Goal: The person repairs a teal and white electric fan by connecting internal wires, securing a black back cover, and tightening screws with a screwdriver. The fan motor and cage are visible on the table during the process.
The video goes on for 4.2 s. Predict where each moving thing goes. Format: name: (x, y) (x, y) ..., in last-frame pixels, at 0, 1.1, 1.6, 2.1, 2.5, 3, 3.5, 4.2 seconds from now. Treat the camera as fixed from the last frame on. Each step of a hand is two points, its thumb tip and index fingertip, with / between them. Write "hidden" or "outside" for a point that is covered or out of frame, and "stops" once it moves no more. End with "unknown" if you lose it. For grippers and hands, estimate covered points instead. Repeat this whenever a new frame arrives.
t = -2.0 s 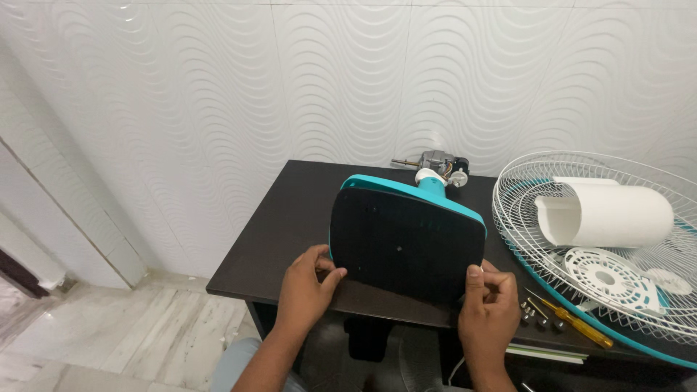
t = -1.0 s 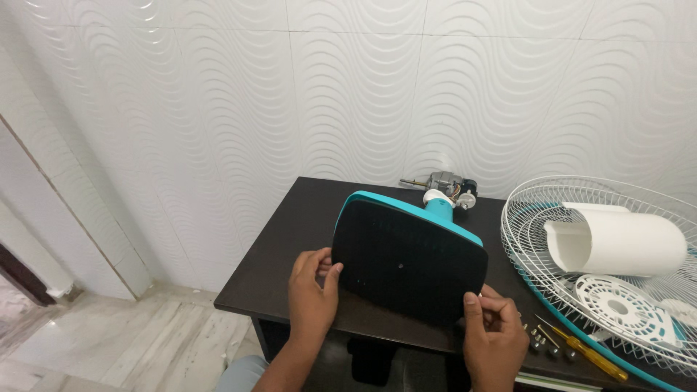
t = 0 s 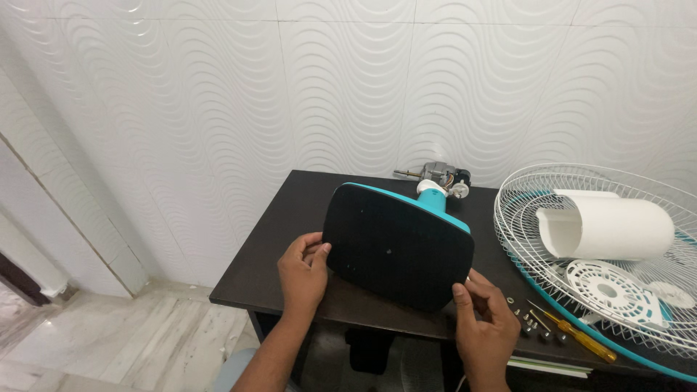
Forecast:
black fan base cover: (395, 247) (399, 251) (400, 248) (395, 252) (389, 258) (394, 262) (399, 261) (396, 253)
teal fan body with motor: (431, 203) (433, 201) (434, 199) (421, 200) (407, 201) (405, 204) (407, 201) (409, 198)
left hand: (327, 245)/(323, 236) (331, 242)/(329, 229) (335, 222)/(335, 211) (332, 210)/(342, 228) (319, 228)/(324, 257) (325, 235)/(329, 262) (333, 242)/(342, 233) (336, 250)/(334, 228)
right hand: (457, 285)/(463, 282) (462, 275)/(474, 261) (465, 275)/(474, 256) (460, 270)/(465, 250) (461, 257)/(457, 253) (465, 227)/(456, 231) (470, 237)/(462, 234) (424, 271)/(441, 258)

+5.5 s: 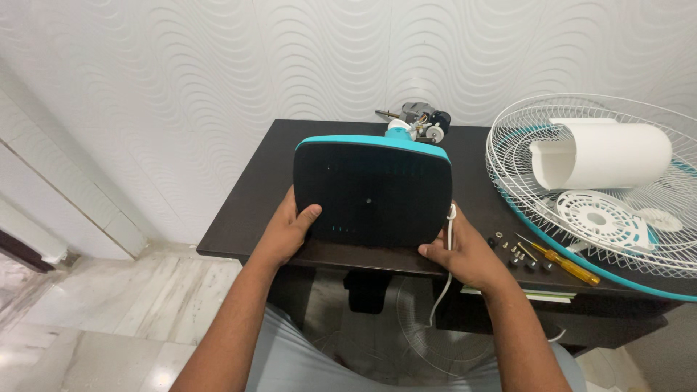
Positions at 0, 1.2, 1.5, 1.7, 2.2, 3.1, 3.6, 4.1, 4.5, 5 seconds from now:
black fan base cover: (371, 196) (378, 164) (376, 163) (376, 164) (377, 162) (383, 164) stops
teal fan body with motor: (397, 139) (406, 108) (405, 107) (406, 106) (408, 106) (415, 107) stops
left hand: (322, 205)/(311, 175) (381, 200)/(387, 207) (378, 201)/(386, 208) (377, 202)/(389, 212) (376, 203)/(391, 223) (394, 211)/(397, 211) (398, 211)/(393, 206) (399, 211)/(394, 210) stops
right hand: (423, 251)/(434, 198) (438, 219)/(420, 225) (440, 218)/(419, 232) (435, 224)/(421, 235) (426, 229)/(420, 231) (427, 227)/(418, 236) (503, 234)/(511, 218) (570, 249)/(575, 240) (525, 268)/(534, 257) (517, 267)/(523, 263)

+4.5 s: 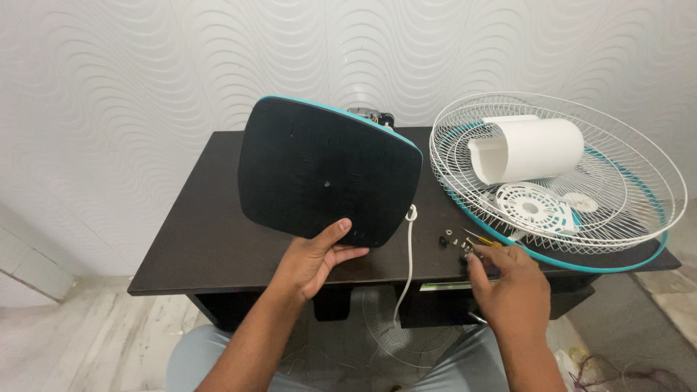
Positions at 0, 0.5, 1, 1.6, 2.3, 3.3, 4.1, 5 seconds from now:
black rubber foot with screw: (464, 259) (463, 259) (395, 261) (383, 258) (377, 254) (375, 251) stops
yellow-handled screwdriver: (492, 244) (492, 244) (492, 244) (492, 244) (492, 244) (492, 244) (492, 244) (509, 257)
right hand: (471, 258)/(477, 247) (464, 259)/(469, 254) (402, 262)/(396, 259) (390, 261)/(386, 251) (384, 258)/(385, 250) (383, 252)/(400, 230) (381, 252)/(394, 232) (523, 269)/(524, 257)

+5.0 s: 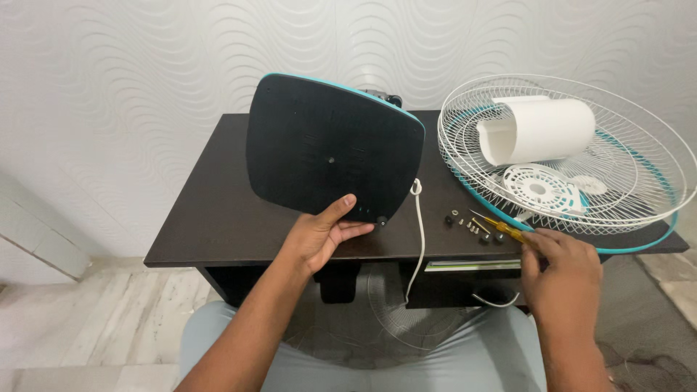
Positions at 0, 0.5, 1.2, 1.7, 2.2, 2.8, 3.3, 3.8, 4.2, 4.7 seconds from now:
yellow-handled screwdriver: (511, 231) (506, 232) (409, 267) (407, 266) (405, 263) (400, 260) (400, 263) (402, 260) (402, 263) (398, 259)
right hand: (526, 248)/(527, 236) (520, 245)/(528, 235) (420, 282)/(427, 264) (412, 286)/(419, 273) (408, 284)/(413, 269) (401, 274)/(404, 257) (398, 279)/(404, 257) (401, 273)/(411, 261) (398, 274)/(409, 259) (397, 270)/(403, 258)

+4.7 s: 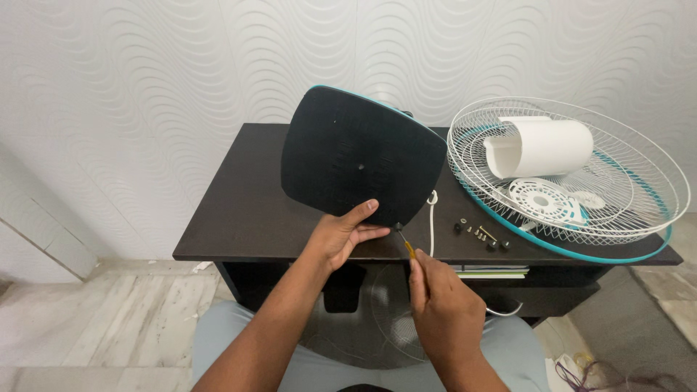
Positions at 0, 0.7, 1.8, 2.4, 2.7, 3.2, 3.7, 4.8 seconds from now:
black fan base cover: (363, 159) (362, 158) (359, 159) (360, 160) (359, 159) (359, 159) (358, 159) (338, 163)
teal fan body with motor: (389, 106) (388, 104) (384, 106) (385, 106) (384, 105) (384, 106) (383, 106) (347, 104)
yellow-handled screwdriver: (413, 254) (418, 257) (421, 256) (421, 253) (419, 255) (418, 256) (449, 248) (433, 199)
left hand: (373, 200)/(366, 213) (374, 201)/(370, 207) (371, 200)/(365, 212) (371, 200)/(364, 214) (371, 201)/(369, 210) (371, 200)/(365, 211) (371, 202)/(369, 207) (380, 217)/(386, 218)
right hand: (412, 263)/(418, 253) (415, 267)/(429, 262) (415, 264)/(431, 262) (415, 258)/(428, 262) (414, 258)/(427, 259) (413, 263)/(419, 249) (427, 263)/(419, 242) (394, 219)/(400, 210)

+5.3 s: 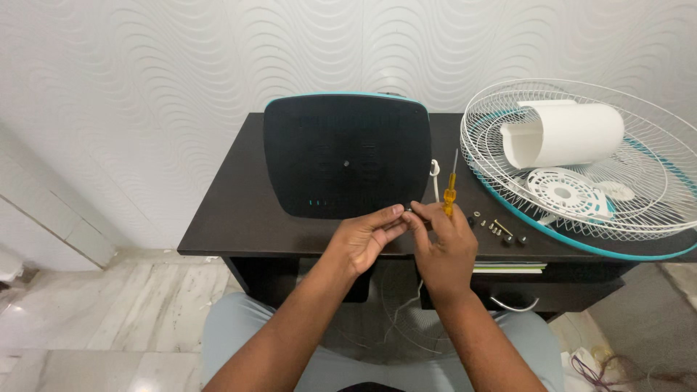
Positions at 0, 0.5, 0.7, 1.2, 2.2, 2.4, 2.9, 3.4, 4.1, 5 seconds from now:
yellow-handled screwdriver: (451, 192) (451, 190) (453, 191) (430, 241) (424, 240) (424, 241) (426, 240) (428, 239) (427, 238) (421, 228)
right hand: (406, 215)/(416, 207) (405, 213)/(416, 207) (405, 216)/(417, 206) (424, 258)/(445, 227) (419, 253)/(428, 228) (418, 253)/(429, 229) (420, 251)/(430, 229) (420, 248)/(431, 229) (421, 245)/(433, 228) (417, 246)/(422, 232)

